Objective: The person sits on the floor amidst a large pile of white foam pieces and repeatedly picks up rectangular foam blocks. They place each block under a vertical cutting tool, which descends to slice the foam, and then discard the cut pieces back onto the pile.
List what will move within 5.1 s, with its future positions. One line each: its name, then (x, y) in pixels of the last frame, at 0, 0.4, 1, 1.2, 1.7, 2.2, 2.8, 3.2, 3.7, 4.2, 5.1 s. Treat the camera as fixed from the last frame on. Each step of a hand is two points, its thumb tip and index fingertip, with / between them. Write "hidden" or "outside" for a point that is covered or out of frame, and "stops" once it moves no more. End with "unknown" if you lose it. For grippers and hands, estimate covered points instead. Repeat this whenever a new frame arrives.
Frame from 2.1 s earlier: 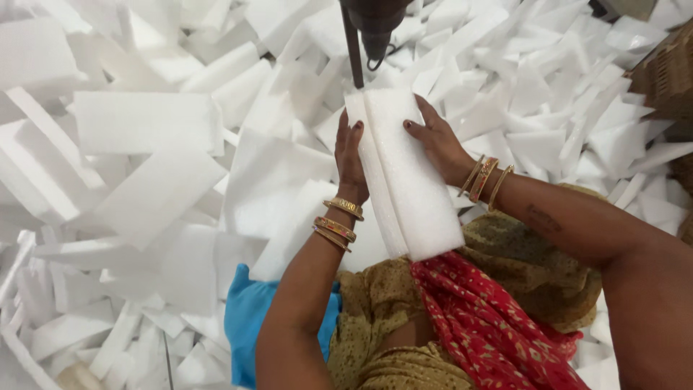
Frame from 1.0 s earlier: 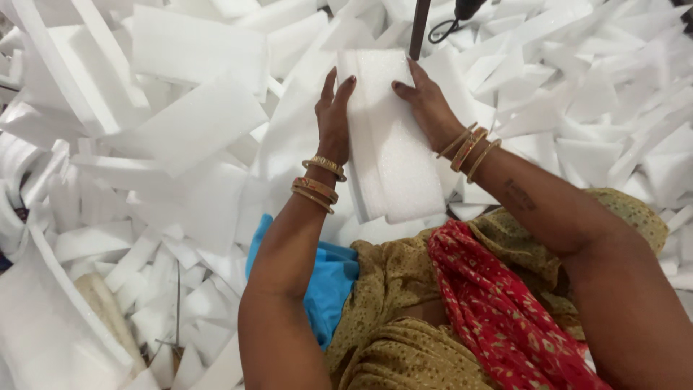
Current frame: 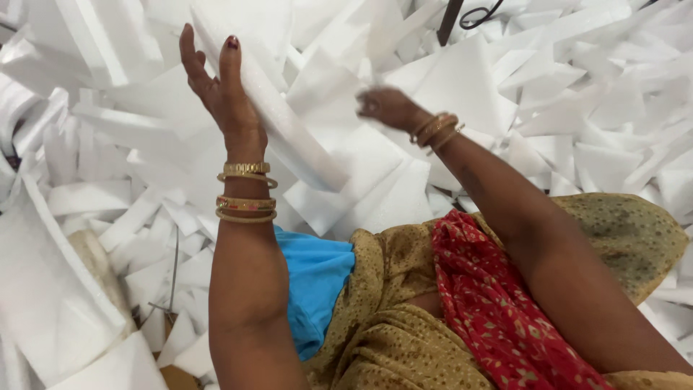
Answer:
white foam slab: (271, 108) (283, 104) (290, 102) (293, 101) (299, 96) (316, 95) (326, 87) (371, 131) (420, 174) (417, 168) (418, 169)
curved white foam piece: hidden (368, 178) (413, 149) (409, 158) (432, 126) (388, 218) (384, 233) (479, 121) (466, 160) (467, 166) (457, 166)
left hand: (231, 45)/(184, 25) (241, 34)/(198, 20) (263, 37)/(226, 19) (271, 37)/(234, 18) (276, 28)/(236, 12) (309, 22)/outside (314, 14)/outside (380, 73)/(357, 34) (439, 120)/(422, 71) (431, 110)/(415, 68) (432, 111)/(416, 67)
right hand: (358, 115)/(361, 99) (369, 181)/(382, 152) (428, 164)/(440, 149) (429, 173)/(430, 155) (453, 146)/(459, 137) (427, 227)/(406, 215) (411, 233)/(396, 214) (492, 140)/(491, 111) (490, 131)/(488, 106) (486, 127)/(483, 97) (466, 137)/(492, 97)

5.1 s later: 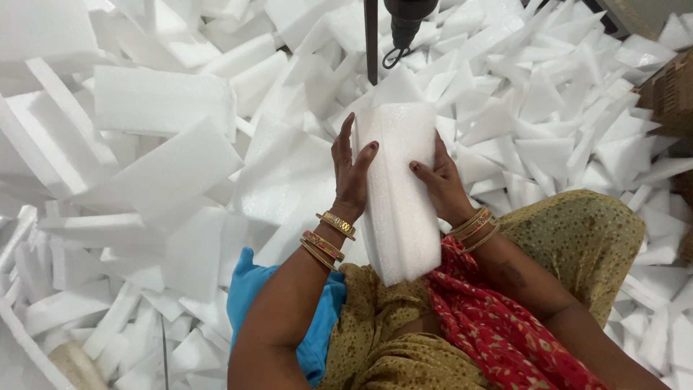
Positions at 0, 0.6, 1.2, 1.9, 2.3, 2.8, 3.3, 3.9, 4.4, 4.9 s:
white foam slab: (376, 200) (376, 196) (397, 171) (392, 124) (396, 168) (390, 180) (416, 191) (405, 177) (430, 199) (413, 250)
curved white foam piece: (410, 190) (409, 186) (421, 162) (423, 119) (430, 158) (422, 169) (421, 191) (407, 179) (435, 201) (444, 247)
left hand: (374, 148)/(352, 113) (375, 142)/(354, 109) (382, 115)/(372, 95) (369, 72)/(380, 55) (371, 108)/(365, 93) (360, 126)/(347, 109) (375, 170)/(355, 149) (351, 252)/(355, 233) (385, 276)/(379, 245) (416, 218)/(391, 171)
right hand: (410, 163)/(424, 124) (411, 160)/(423, 124) (418, 132)/(424, 102) (420, 78)/(418, 57) (422, 124)/(439, 84) (407, 145)/(425, 93) (422, 179)/(413, 125) (494, 157)/(482, 116) (497, 156)/(473, 114) (446, 175)/(429, 165)

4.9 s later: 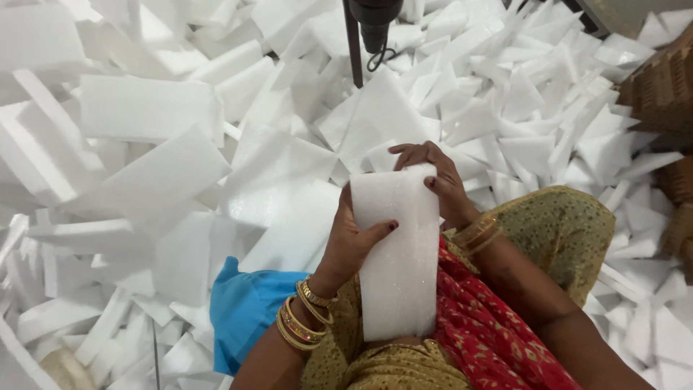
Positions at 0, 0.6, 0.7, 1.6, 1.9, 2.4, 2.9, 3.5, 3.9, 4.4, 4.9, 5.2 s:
white foam slab: (394, 255) (381, 231) (380, 220) (358, 132) (373, 160) (375, 202) (322, 165) (321, 143) (345, 187) (270, 189) (262, 178) (266, 169)
curved white foam piece: (424, 251) (411, 227) (410, 214) (397, 136) (406, 157) (383, 200) hidden hidden hidden hidden hidden hidden
left hand: (396, 223)/(372, 177) (383, 204)/(357, 154) (382, 191)/(358, 143) (355, 84)/(327, 57) (370, 121)/(342, 91) (370, 171)/(339, 134) (313, 144)/(262, 123) (229, 147)/(190, 154) (303, 158)/(271, 111) (176, 131)/(193, 115) (148, 129)/(201, 135) (149, 118)/(206, 130)
right hand: (425, 180)/(411, 170) (418, 144)/(402, 150) (418, 133)/(400, 139) (390, 28)/(374, 42) (392, 62)/(377, 78) (400, 118)/(386, 103) (354, 197)/(359, 161) (398, 143)/(401, 115) (383, 160)/(372, 138) (337, 158)/(317, 144) (283, 238)/(272, 219) (302, 232)/(289, 219)

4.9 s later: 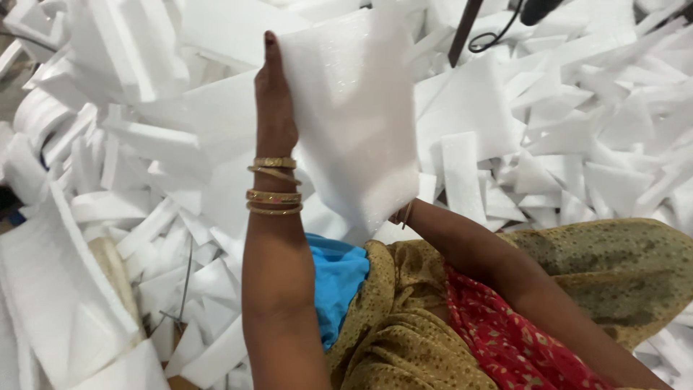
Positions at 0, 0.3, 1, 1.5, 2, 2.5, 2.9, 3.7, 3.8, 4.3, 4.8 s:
white foam slab: (352, 119) (359, 112) (385, 149) (442, 228) (441, 243) (440, 247) (436, 238) (439, 237) (440, 234) (454, 189) (462, 127)
narrow white foam strip: hidden hidden (520, 163) (510, 233) (493, 239) (498, 237) (491, 227) (496, 225) (494, 225) (501, 182) (509, 134)
left hand: (267, 39)/(305, 62) (271, 28)/(311, 58) (322, 54)/(361, 68) (385, 136)/(408, 139) (404, 185)/(403, 161) (416, 190)/(411, 172) (399, 166)/(399, 149) (404, 175)/(396, 154) (404, 170)/(398, 150) (423, 114)/(419, 101) (433, 56)/(435, 45)
right hand: (341, 191)/(335, 169) (361, 190)/(351, 174) (547, 140)/(528, 128) (479, 200)/(462, 181) (465, 218)/(449, 194) (492, 208)/(475, 175) (492, 196)/(476, 161) (486, 198)/(468, 173) (483, 195)/(465, 174) (484, 155)/(465, 151) (508, 78)/(483, 84)

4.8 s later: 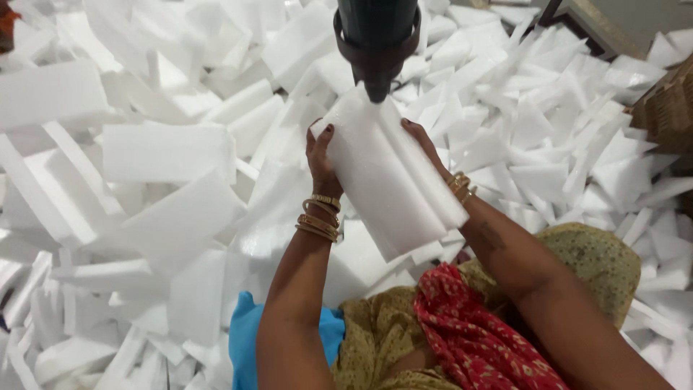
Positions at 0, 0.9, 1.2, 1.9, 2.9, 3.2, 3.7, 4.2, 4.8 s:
white foam slab: (379, 179) (382, 224) (378, 240) (376, 261) (366, 232) (401, 246) (406, 279) (407, 233) (404, 171)
narrow white foam strip: (426, 168) (419, 211) (418, 225) (422, 246) hidden hidden (361, 270) (366, 231) (363, 168)
left hand: (329, 129)/(330, 116) (347, 167)/(334, 160) (346, 176)/(322, 173) (346, 196)/(316, 193) (302, 281)/(296, 272) (303, 279)/(279, 259) (390, 225)/(381, 173) (377, 189)/(362, 153) (372, 144)/(350, 107)
right hand: (405, 123)/(388, 131) (402, 182)/(395, 153) (400, 197)/(394, 153) (397, 219)/(392, 172) (443, 212)/(437, 197) (468, 199)/(458, 189) (444, 227)/(435, 195) (426, 198)/(412, 167) (419, 145)/(409, 117)

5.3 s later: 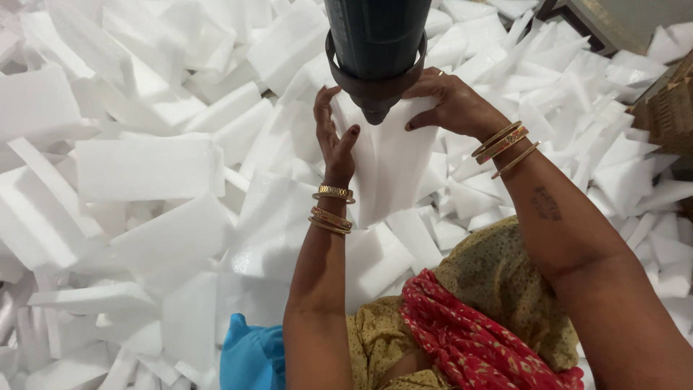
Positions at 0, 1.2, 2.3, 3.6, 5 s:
white foam slab: (397, 160) (392, 246) (387, 266) (391, 240) (401, 187)
narrow white foam strip: (357, 157) (350, 257) (341, 273) (342, 246) (362, 189)
left hand: (357, 128)/(336, 87) (349, 155)/(346, 154) (298, 158)/(316, 126) (338, 181)/(324, 145) (369, 173)/(340, 150)
right hand: (409, 127)/(401, 99) (377, 185)/(369, 165) (380, 208)/(370, 185) (393, 166)/(391, 157) (399, 165)/(425, 121)

